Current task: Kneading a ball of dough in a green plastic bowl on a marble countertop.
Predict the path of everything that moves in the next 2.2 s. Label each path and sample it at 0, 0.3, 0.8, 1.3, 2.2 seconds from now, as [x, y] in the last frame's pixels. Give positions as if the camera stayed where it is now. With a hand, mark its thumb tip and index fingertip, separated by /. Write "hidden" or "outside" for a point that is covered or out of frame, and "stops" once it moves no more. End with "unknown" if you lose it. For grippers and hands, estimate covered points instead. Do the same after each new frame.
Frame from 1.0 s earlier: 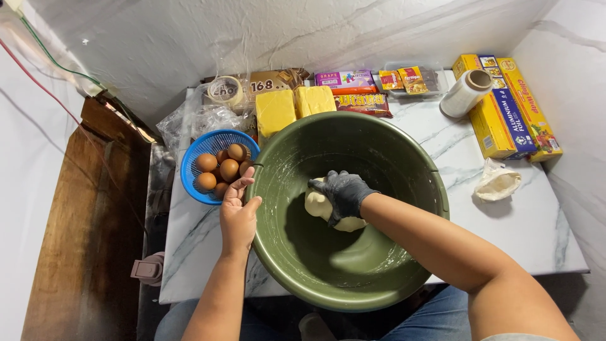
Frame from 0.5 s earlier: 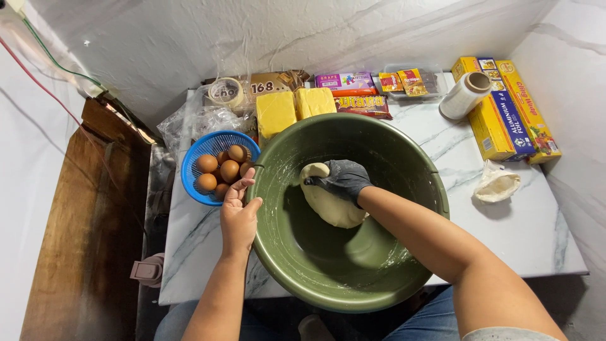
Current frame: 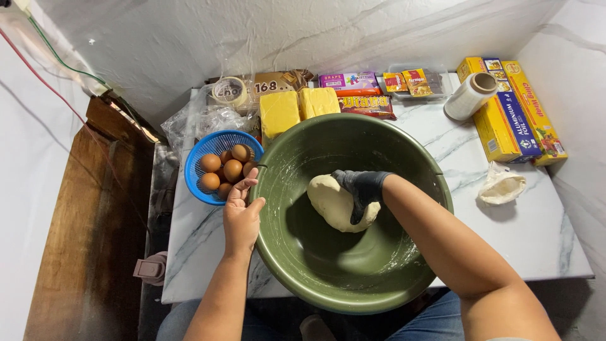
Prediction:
ball of pale dough: [338, 205] [332, 205] [328, 195] [337, 209] [320, 196]
right hand: [351, 224]/[335, 179] [331, 223]/[320, 181] [310, 175]/[325, 173] [336, 217]/[332, 192] [312, 180]/[319, 171]

